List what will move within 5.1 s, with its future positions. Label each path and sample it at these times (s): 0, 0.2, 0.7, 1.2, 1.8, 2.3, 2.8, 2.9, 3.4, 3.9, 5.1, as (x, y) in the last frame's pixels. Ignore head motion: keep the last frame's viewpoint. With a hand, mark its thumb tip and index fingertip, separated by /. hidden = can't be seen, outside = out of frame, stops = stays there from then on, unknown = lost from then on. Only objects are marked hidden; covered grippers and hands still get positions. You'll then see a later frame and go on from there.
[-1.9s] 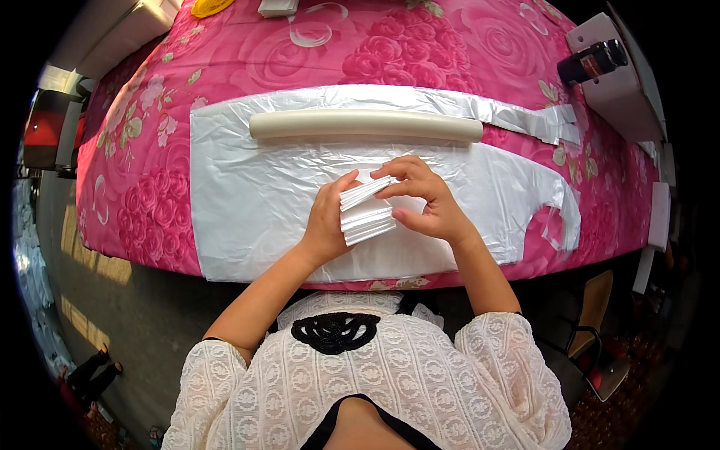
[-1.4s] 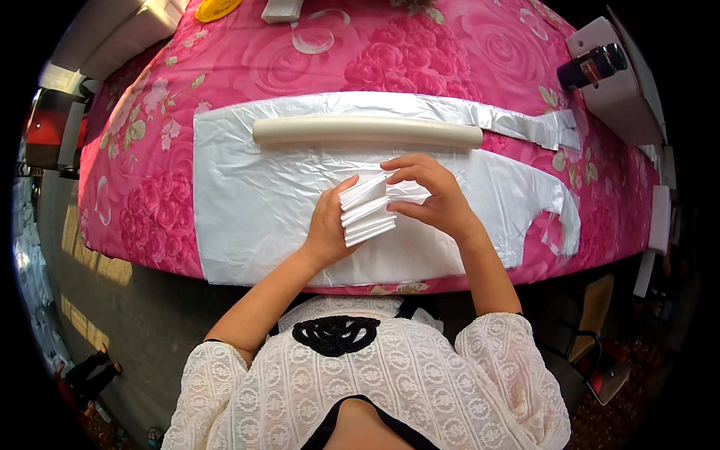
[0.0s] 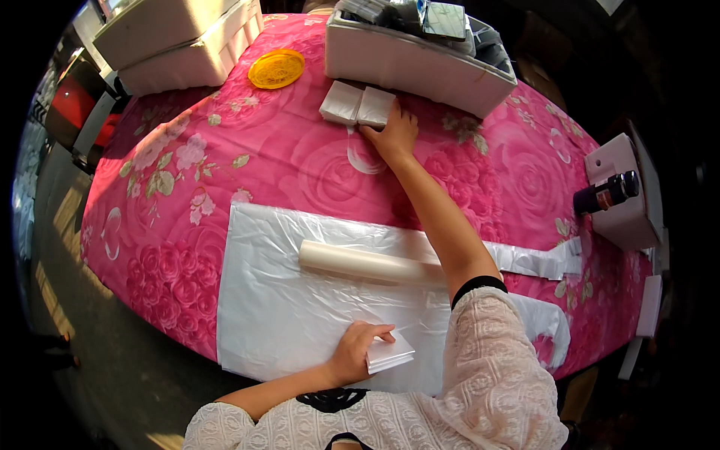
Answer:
white plastic tube: (396, 270) (396, 270) (396, 270) (396, 270) (396, 270) (396, 270) (410, 275) (417, 285) (431, 317) stops
thin stack of folded white aprons: (389, 352) (389, 351) (389, 356) (365, 340) (413, 155) (408, 111) (414, 115) stops
thin white plastic apron: (366, 306) (366, 306) (366, 306) (366, 306) (366, 306) (366, 306) (366, 306) (366, 306) (366, 306) (428, 325) (410, 320)
left hand: (390, 356)/(392, 328) (390, 357)/(392, 328) (392, 357)/(393, 329) (382, 343)/(375, 316) (372, 309)/(346, 259) (352, 324)/(338, 286) (367, 358)/(376, 330) (385, 362)/(397, 331) (433, 375)/(446, 333) (367, 339)/(364, 302) (367, 332)/(370, 317)
right hand: (364, 129)/(399, 97) (365, 120)/(399, 93) (347, 117)/(364, 81) (359, 207)/(355, 190) (414, 171)/(412, 168) (399, 128)/(421, 120) (457, 313)/(466, 285) (455, 339)/(466, 315) (507, 319)/(521, 298) (546, 319)/(552, 318) (463, 357)/(470, 331)

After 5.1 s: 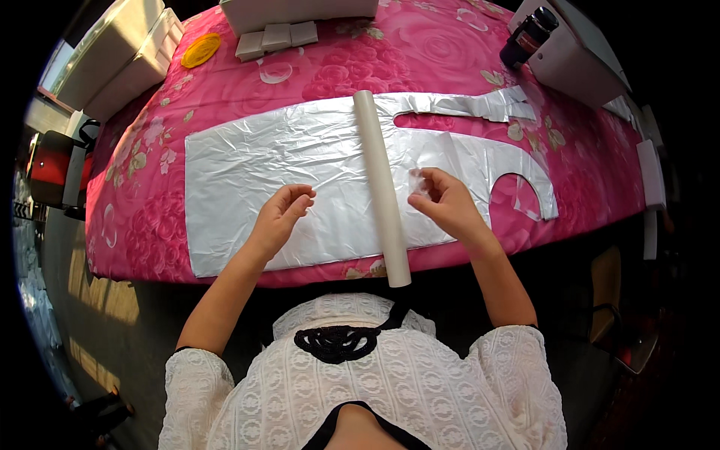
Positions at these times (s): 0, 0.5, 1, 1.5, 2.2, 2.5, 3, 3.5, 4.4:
white plastic tube: (381, 182) (383, 183) (389, 193) (393, 193) (390, 185) stops
thin white plastic apron: (349, 183) (320, 194) (314, 192) (312, 188) (306, 195) (308, 189) (303, 189) (311, 190) (302, 189)
left hand: (303, 196)/(309, 188) (263, 199)/(267, 202) (227, 206)/(228, 204) (369, 209)/(378, 175) (379, 220)/(374, 180) (382, 223)/(377, 181) (327, 219)/(321, 188) (265, 182)/(253, 165) (266, 199)/(269, 188)
right hand: (412, 202)/(413, 177) (401, 270)/(425, 255) (407, 284)/(423, 286) (409, 285)/(421, 287) (419, 93)/(409, 92) (523, 67)/(510, 60) (251, 202)/(248, 149) (276, 210)/(268, 175) (327, 111)/(334, 97)

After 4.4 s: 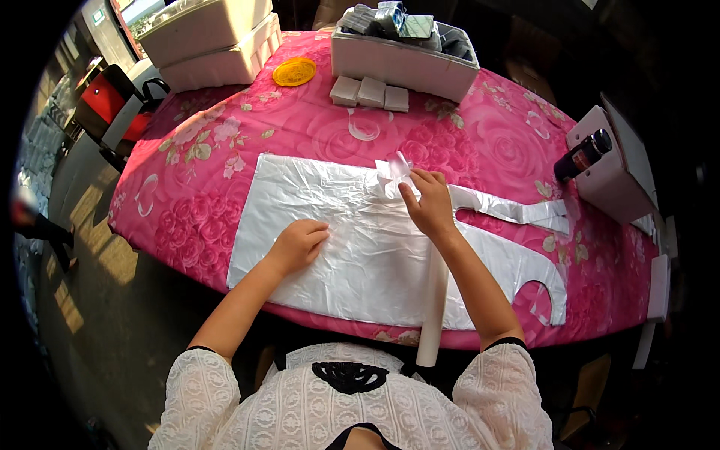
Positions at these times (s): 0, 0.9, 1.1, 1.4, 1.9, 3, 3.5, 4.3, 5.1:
white plastic tube: (436, 268) (420, 269) (382, 266) (345, 257) (291, 246) (305, 211) (344, 209) (376, 236) (341, 293)
thin white plastic apron: (349, 242) (346, 245) (327, 242) (314, 245) (290, 236) (308, 190) (348, 186) (383, 213) (362, 273)
left hand: (321, 244)/(327, 235) (287, 264)/(300, 253) (287, 285)/(297, 274) (292, 334)/(299, 322) (295, 333)/(292, 326) (307, 331)/(315, 318) (349, 306)/(341, 297) (322, 340)/(366, 341) (313, 338)/(316, 336)
right hand: (405, 186)/(413, 174) (424, 319)/(416, 284) (356, 322)/(339, 290) (363, 280)/(351, 244) (271, 260)/(264, 231) (286, 206)/(284, 193) (337, 261)/(349, 254) (348, 309)/(339, 283) (412, 221)/(409, 222)

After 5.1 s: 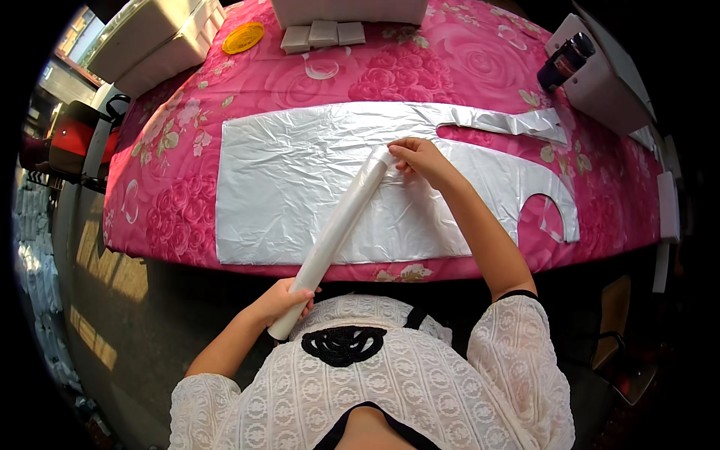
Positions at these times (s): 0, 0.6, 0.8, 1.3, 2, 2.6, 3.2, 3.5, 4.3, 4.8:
white plastic tube: (332, 240) (330, 253) (304, 293) (377, 198) (395, 193) (383, 208) (374, 124) stops
thin white plastic apron: (349, 214) (397, 173) (441, 159) (372, 178) (370, 170) (363, 190) (363, 206) (365, 206) (362, 184) (363, 178)
left hand: (313, 293)/(318, 291) (295, 315)/(302, 305) (263, 337)/(276, 326) (342, 232)/(351, 204) (378, 295)/(385, 244) (373, 276)/(387, 251) (352, 285)/(368, 271) (351, 284)/(359, 272) (345, 205)/(341, 182) (377, 238)/(363, 192)
right hand: (389, 148)/(388, 151) (441, 118)/(444, 124) (486, 111)/(488, 116) (394, 111)/(398, 115) (407, 204)/(398, 178) (397, 215)/(378, 196) (386, 202)/(361, 187) (388, 240)/(363, 222) (381, 199)/(380, 202) (377, 195)/(384, 189)

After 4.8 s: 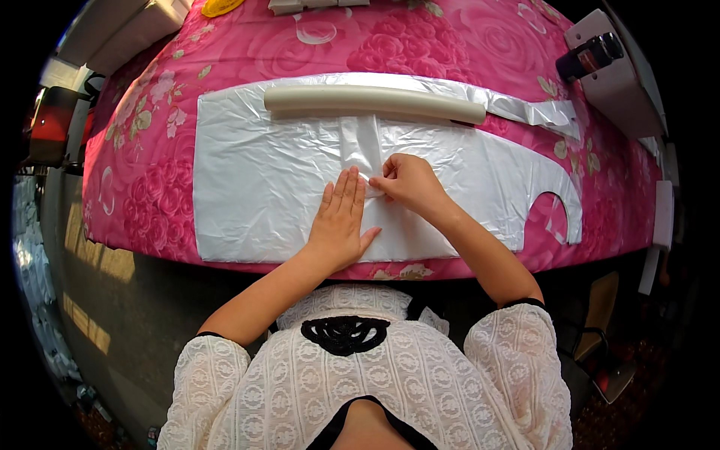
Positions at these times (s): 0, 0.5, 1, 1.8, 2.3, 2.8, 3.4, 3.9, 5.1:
thin white plastic apron: (361, 161) (363, 158) (365, 169) (362, 188) (361, 181) (373, 188) (374, 189) (369, 188) (360, 34)
left hand: (374, 228)/(361, 178) (352, 208)/(361, 171) (350, 207)/(362, 189) (345, 214)/(344, 183) (347, 192)/(331, 161) (389, 200)/(374, 152) (388, 199)/(369, 147) (334, 266)/(335, 261) (331, 229)/(331, 202)
right hand: (376, 181)/(384, 173) (382, 180)/(366, 157) (385, 187)/(367, 176) (382, 202)/(378, 196) (376, 186)/(381, 193) (380, 178)/(388, 184) (383, 192)/(400, 183) (334, 191)/(338, 152) (427, 117)/(424, 88)

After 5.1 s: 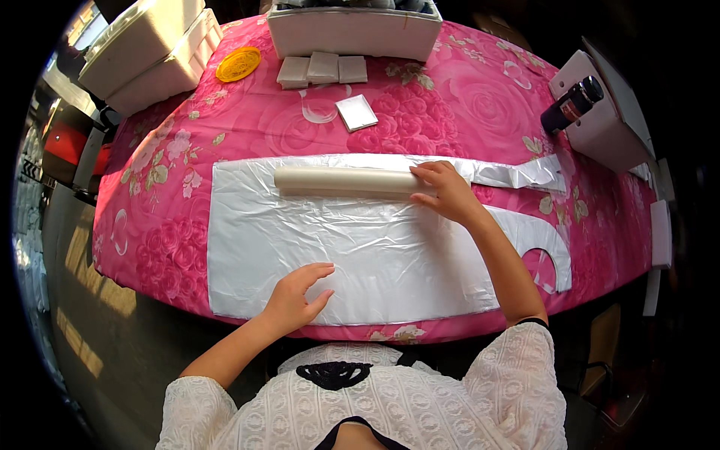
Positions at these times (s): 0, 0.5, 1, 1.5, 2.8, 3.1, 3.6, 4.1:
white plastic tube: (369, 181) (400, 241) (410, 244) (423, 253) (427, 260) stops
thin white plastic apron: (371, 242) (371, 242) (408, 239) (434, 256) (402, 251) stops
left hand: (331, 294)/(332, 271) (408, 285)/(407, 238) (414, 290)/(408, 238) (424, 305)/(435, 262) (415, 306)/(407, 281) (414, 306)/(405, 304) (404, 280)/(396, 287) (388, 291)/(383, 294)
right hand: (417, 190)/(414, 163) (440, 254)/(444, 231) (527, 185)/(545, 172) (504, 253)/(516, 230) (380, 349)/(359, 326) (410, 334)/(423, 311) (527, 262)/(528, 260) (428, 345)/(444, 332)

